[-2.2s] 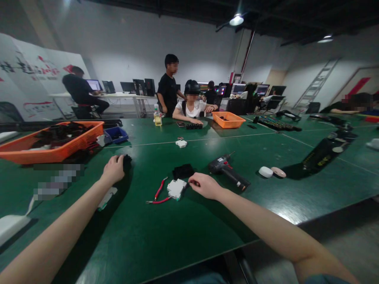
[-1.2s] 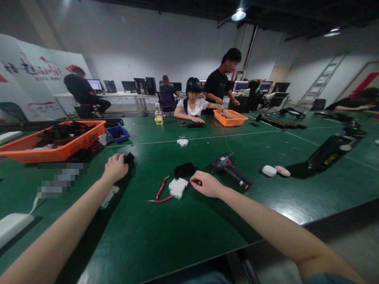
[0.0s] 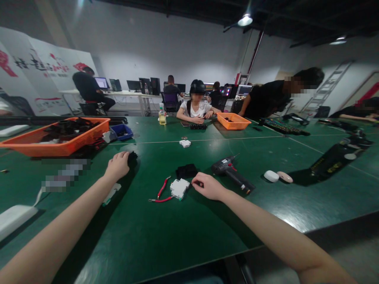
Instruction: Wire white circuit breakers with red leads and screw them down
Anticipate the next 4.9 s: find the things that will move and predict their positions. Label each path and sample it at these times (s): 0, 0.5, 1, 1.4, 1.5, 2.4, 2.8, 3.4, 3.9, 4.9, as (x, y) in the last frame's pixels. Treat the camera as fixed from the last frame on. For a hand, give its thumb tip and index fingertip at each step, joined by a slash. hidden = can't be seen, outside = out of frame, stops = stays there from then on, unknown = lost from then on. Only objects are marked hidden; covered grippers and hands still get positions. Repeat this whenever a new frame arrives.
left hand: (126, 165)/(130, 152) (133, 162)/(130, 153) (132, 160)/(129, 154) (131, 161)/(130, 152) (131, 161)/(131, 152) (135, 162)/(128, 163) stops

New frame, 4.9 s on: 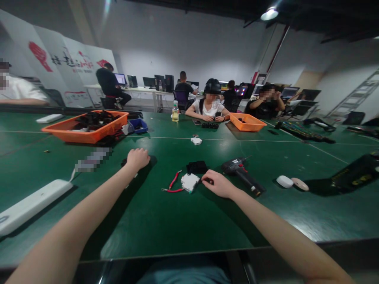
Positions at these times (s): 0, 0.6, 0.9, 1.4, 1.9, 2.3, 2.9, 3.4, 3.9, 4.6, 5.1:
left hand: (148, 156)/(145, 156) (149, 156)/(146, 156) (151, 154)/(147, 156) (150, 157)/(144, 156) (150, 159)/(147, 159) (141, 174)/(140, 167) (130, 187)/(132, 177) (129, 183)/(132, 177) (130, 184)/(135, 175) (132, 185)/(138, 172) (135, 177)/(137, 173)

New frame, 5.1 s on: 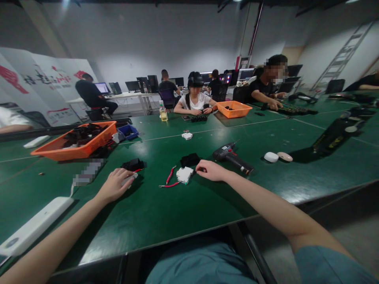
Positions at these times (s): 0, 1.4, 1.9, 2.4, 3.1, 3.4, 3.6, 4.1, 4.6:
black plastic block: (133, 164) (174, 137) (178, 135) (173, 134) stops
white circuit breaker: (133, 176) hidden hidden (169, 141) stops
white circuit breaker: (185, 174) (185, 174) (185, 174) (185, 174) (185, 174) (185, 174) (187, 177) (190, 180) (191, 176)
left hand: (133, 179)/(134, 175) (173, 143)/(173, 136) (180, 139)/(178, 131) (167, 178)/(173, 170) (173, 188)/(182, 175) (174, 187)/(184, 177) (173, 186)/(180, 176) (171, 180)/(172, 180) (171, 182)/(173, 180)
right hand: (198, 173)/(197, 173) (199, 172)/(197, 171) (199, 172)/(198, 171) (200, 172)/(198, 171) (200, 167)/(194, 157) (196, 169)/(192, 157) (192, 178)/(187, 167) (196, 186)/(194, 176) (196, 181)/(194, 169)

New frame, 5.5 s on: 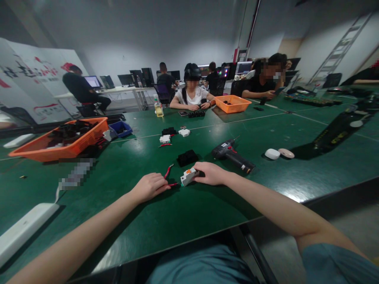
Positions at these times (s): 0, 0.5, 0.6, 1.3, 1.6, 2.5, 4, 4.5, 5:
white circuit breaker: (189, 176) (191, 167) (193, 165) (201, 159) (205, 166) (198, 172) (190, 170) stops
short red wire: (173, 185) (172, 183) (173, 185) (175, 187) (175, 184) (184, 187) (176, 178) stops
left hand: (168, 187)/(166, 186) (167, 186)/(165, 185) (166, 185)/(166, 185) (166, 188)/(170, 187) (169, 188)/(170, 187) (174, 191)/(177, 194) (168, 182)/(171, 184) stops
right hand: (195, 179)/(194, 174) (194, 166)/(190, 164) (196, 163)/(191, 162) (208, 146)/(199, 159) (207, 147)/(201, 162) (198, 160)/(195, 167) (195, 161)/(193, 166) stops

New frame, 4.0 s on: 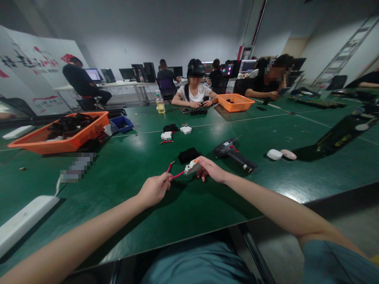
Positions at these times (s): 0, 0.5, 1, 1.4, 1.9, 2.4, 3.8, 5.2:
black cordless screwdriver: (233, 153) (233, 153) (233, 153) (233, 153) (233, 153) (233, 153) (225, 151) (209, 176)
left hand: (169, 179)/(172, 181) (169, 180)/(172, 181) (171, 181)/(173, 182) (170, 181)/(173, 182) (171, 182)/(173, 183) (171, 180)/(173, 182) (183, 182)/(183, 177) (181, 181)/(180, 181)
right hand: (198, 159)/(194, 164) (196, 159)/(194, 165) (196, 160)/(194, 165) (196, 162)/(194, 166) (194, 164)/(193, 167) (194, 165)/(193, 168) (220, 155)/(227, 149) (218, 179)/(208, 186)

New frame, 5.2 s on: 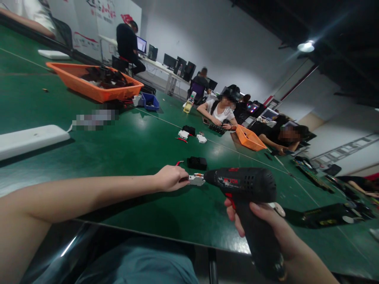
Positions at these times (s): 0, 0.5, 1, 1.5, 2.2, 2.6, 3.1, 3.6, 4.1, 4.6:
white circuit breaker: (197, 180) (196, 180) (196, 180) (196, 179) (196, 179) (197, 179) (199, 181) (203, 198) (205, 204) (205, 216)
short red wire: (184, 179) (184, 179) (184, 179) (184, 179) (184, 179) (185, 180) (186, 181) (190, 194) (191, 201) hidden
black cordless screwdriver: (248, 197) (241, 194) (241, 193) (240, 195) (241, 193) (252, 165) (234, 165) (224, 170) (224, 171) (227, 174)
left hand: (189, 183)/(185, 182) (189, 182)/(187, 181) (188, 183)/(187, 181) (188, 183)/(187, 180) (189, 183)/(186, 181) (188, 182)/(185, 180) (190, 185)/(188, 182) (193, 197)/(194, 194) (194, 205)/(193, 202) (192, 215)/(191, 210)
right hand: (247, 202)/(227, 203) (241, 198)/(223, 201) (242, 197)/(223, 201) (241, 198)/(222, 201) (244, 198)/(224, 201) (248, 170)/(234, 167) (229, 173)/(236, 166) (223, 178)/(226, 173) (220, 179)/(223, 166) (175, 174)/(171, 168)

